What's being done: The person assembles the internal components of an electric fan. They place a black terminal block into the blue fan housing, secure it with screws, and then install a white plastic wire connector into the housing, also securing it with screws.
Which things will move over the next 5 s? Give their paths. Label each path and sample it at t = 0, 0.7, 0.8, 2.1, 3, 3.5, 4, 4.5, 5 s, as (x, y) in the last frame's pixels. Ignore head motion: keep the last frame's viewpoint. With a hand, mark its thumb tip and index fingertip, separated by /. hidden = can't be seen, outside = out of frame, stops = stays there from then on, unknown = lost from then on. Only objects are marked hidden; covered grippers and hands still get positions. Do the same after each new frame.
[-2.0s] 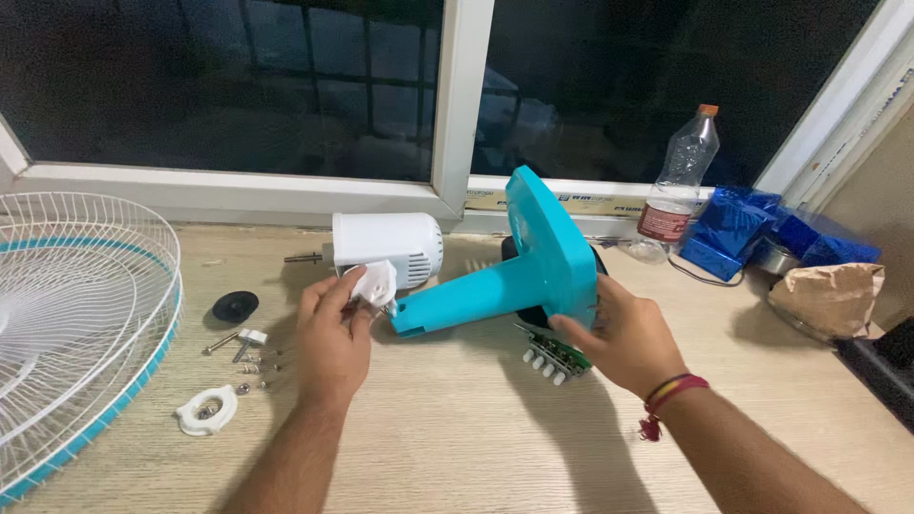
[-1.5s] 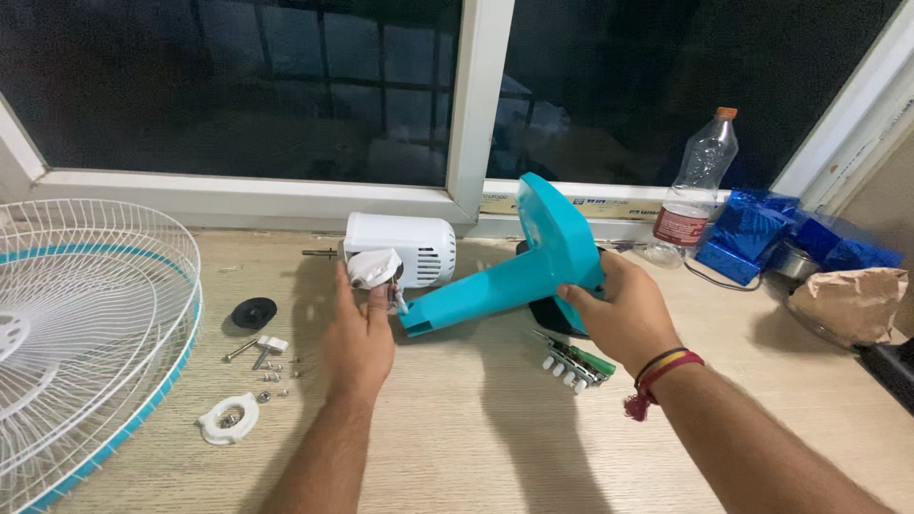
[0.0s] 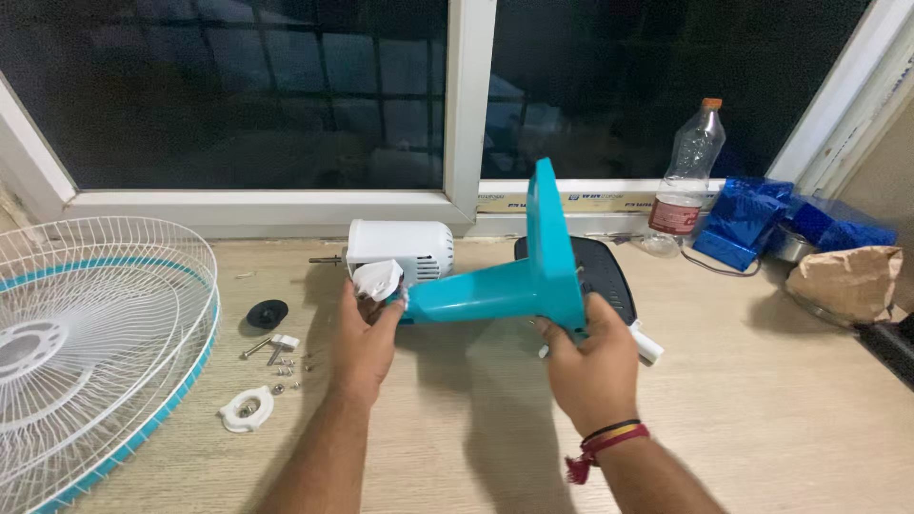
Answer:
turquoise fan base housing: (531, 271) (518, 294) (518, 295) (475, 300) (474, 304) (498, 302) (489, 306) (459, 313) (442, 337)
black switch block with white buttons: (572, 356) (572, 356) (572, 356) (559, 354) (621, 374) stops
left hand: (400, 302)/(365, 273) (418, 328)/(362, 298) (419, 334)/(379, 306) (456, 345)/(405, 318) (365, 307)/(323, 294) (362, 342)/(323, 290) (386, 336)/(334, 276) (404, 354)/(388, 315) (408, 395)/(356, 323)
right hand: (540, 322)/(556, 330) (509, 383)/(520, 357) (500, 381)/(514, 357) (545, 365)/(551, 348) (479, 391)/(492, 367) (496, 391)/(514, 383) (468, 398)/(493, 394) (426, 434)/(444, 394) (521, 369)/(530, 333)

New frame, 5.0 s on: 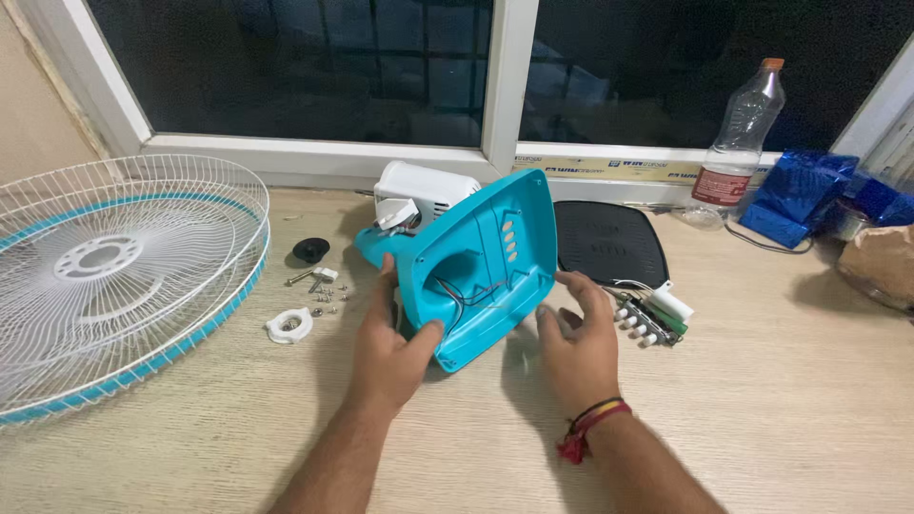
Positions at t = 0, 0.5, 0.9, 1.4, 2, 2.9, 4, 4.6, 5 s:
turquoise fan base housing: (471, 271) (438, 284) stops
black switch block with white buttons: (644, 323) (644, 323) (625, 317) (559, 325) (553, 282) (490, 255) (487, 262) stops
left hand: (437, 319)/(393, 254) (372, 322)/(367, 279) (360, 307)/(366, 279) (358, 300)/(366, 280) (364, 305)/(366, 269) (365, 310)/(374, 282) (361, 310)/(367, 275) (362, 310)/(369, 275) (363, 305)/(373, 281)
right hand: (545, 308)/(555, 274) (552, 312)/(562, 287) (612, 329)/(633, 309) (548, 338)/(569, 308) (535, 284)/(564, 237) (467, 268)/(502, 257) (503, 298)/(506, 271) (480, 301)/(496, 290) (484, 302)/(491, 293)

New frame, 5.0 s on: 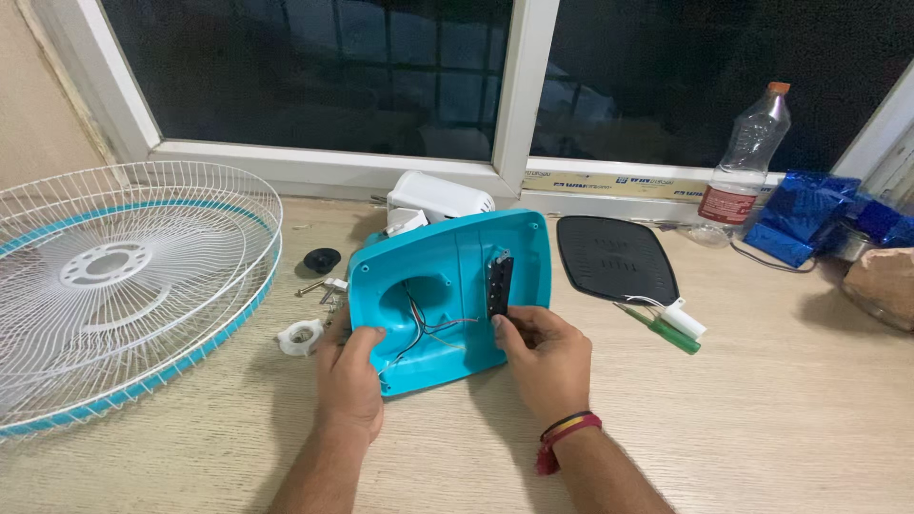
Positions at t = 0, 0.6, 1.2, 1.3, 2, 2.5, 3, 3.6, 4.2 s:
turquoise fan base housing: (448, 300) (456, 303) (453, 293) (449, 294) (444, 296) (438, 296) (439, 294) (430, 295) (426, 299)
left hand: (377, 326)/(387, 301) (387, 324)/(375, 288) (450, 352)/(401, 294) (451, 356)/(397, 295) (486, 276)/(485, 223) (478, 266)/(482, 239) (486, 268)/(485, 239) (486, 260)/(484, 244) (484, 261)/(484, 247)

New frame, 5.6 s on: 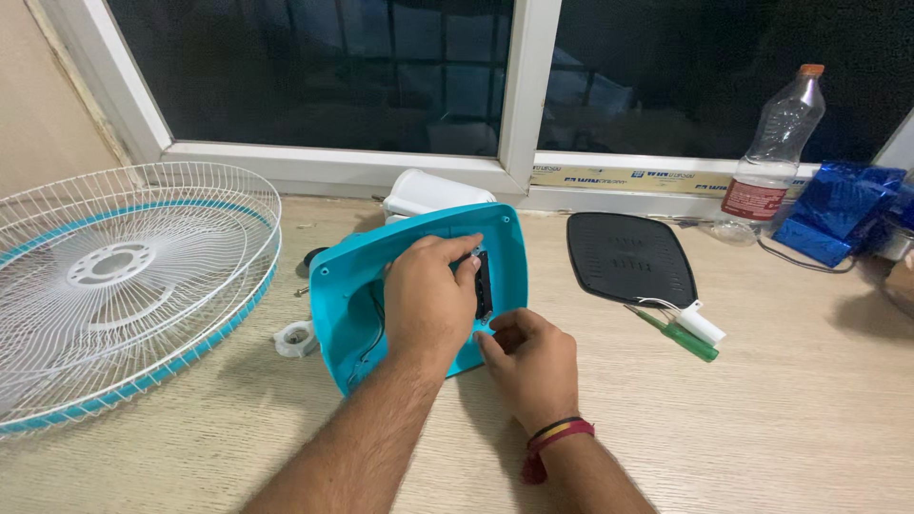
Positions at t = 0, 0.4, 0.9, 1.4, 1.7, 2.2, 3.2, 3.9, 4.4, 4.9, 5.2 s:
turquoise fan base housing: (418, 297) (419, 294) (415, 294) (438, 314) (473, 304) (501, 298) (493, 301) (496, 304) stops
white fan motor: (437, 194) (437, 194) (437, 194) (430, 207) (435, 207) (447, 202) (457, 199) stops
black switch block with white buttons: (483, 284) (480, 280) (467, 284) (483, 291) (513, 283) (545, 283) (551, 291) stops
small metal screw: hidden hidden hidden hidden hidden hidden hidden hidden hidden (422, 385) (472, 371)
left hand: (475, 259)/(478, 241) (470, 261)/(466, 234) (409, 328)/(423, 292) (372, 370)/(359, 361) (405, 362)/(389, 326) (427, 339)/(416, 320) (428, 349)/(379, 310) (335, 338)/(333, 325) (351, 335)/(349, 334) (420, 375)/(409, 381) (439, 382)/(430, 390)
right hand: (483, 339)/(493, 334) (498, 323)/(526, 311) (504, 318)/(523, 305) (531, 319)/(544, 316) (565, 318)/(577, 314) (588, 326)/(605, 321) (508, 384)/(517, 386) (431, 380)/(436, 384) (439, 377)/(442, 384) (425, 392)/(426, 379) (443, 390)/(438, 387)

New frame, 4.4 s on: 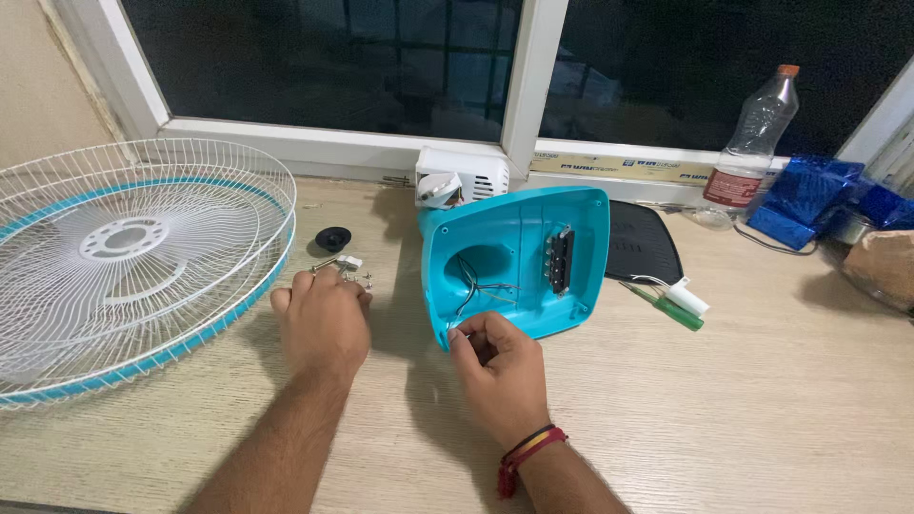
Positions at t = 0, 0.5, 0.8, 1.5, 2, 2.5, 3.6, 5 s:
turquoise fan base housing: (516, 267) (511, 266) (511, 266) (503, 266) (502, 266) (499, 269) stops
small metal screw: hidden (441, 345) (488, 331) (585, 303) (571, 289) (565, 291) (558, 289) (559, 281)
left hand: (362, 301)/(359, 301) (437, 333)/(426, 339) (456, 338)/(445, 347) (557, 329)/(557, 308) (557, 328)/(547, 300) (553, 331)/(540, 297) (547, 329)/(540, 293) (545, 328)/(539, 284)
right hand: (453, 335)/(455, 343) (440, 349)/(441, 338) (456, 348)/(450, 346) (580, 300)/(571, 301) (565, 300)/(562, 295) (563, 300)/(559, 297) (561, 297)/(553, 296) (554, 289)/(550, 296)

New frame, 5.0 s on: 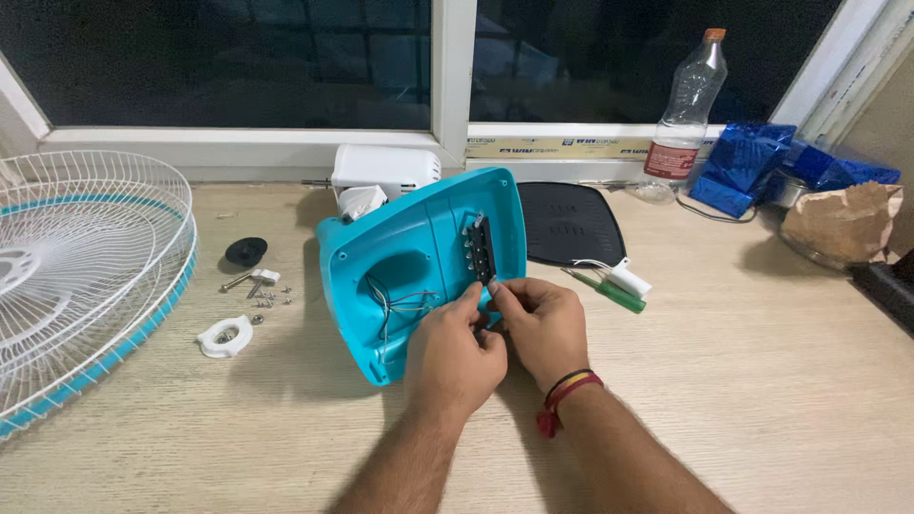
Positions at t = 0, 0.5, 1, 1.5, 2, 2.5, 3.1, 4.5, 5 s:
turquoise fan base housing: (424, 273) (422, 272) (425, 272) (421, 272) (408, 268) stops
green screwdriver: (614, 293) (614, 293) (614, 293) (614, 293) (599, 301) (571, 321) (524, 328) (520, 327) (515, 315)
left hand: (485, 333)/(477, 285) (483, 331)/(473, 286) (479, 333)/(475, 286) (476, 332)/(476, 288) (473, 320)/(465, 284) (480, 304)/(464, 296) (476, 302)/(464, 298) stops
right hand: (493, 289)/(491, 297) (505, 287)/(502, 283) (494, 298)/(497, 288) (514, 286)/(520, 286) (597, 309)/(603, 298) (559, 325)/(545, 312) (518, 340)/(515, 324) (516, 338)/(508, 320) (518, 328)/(509, 314)

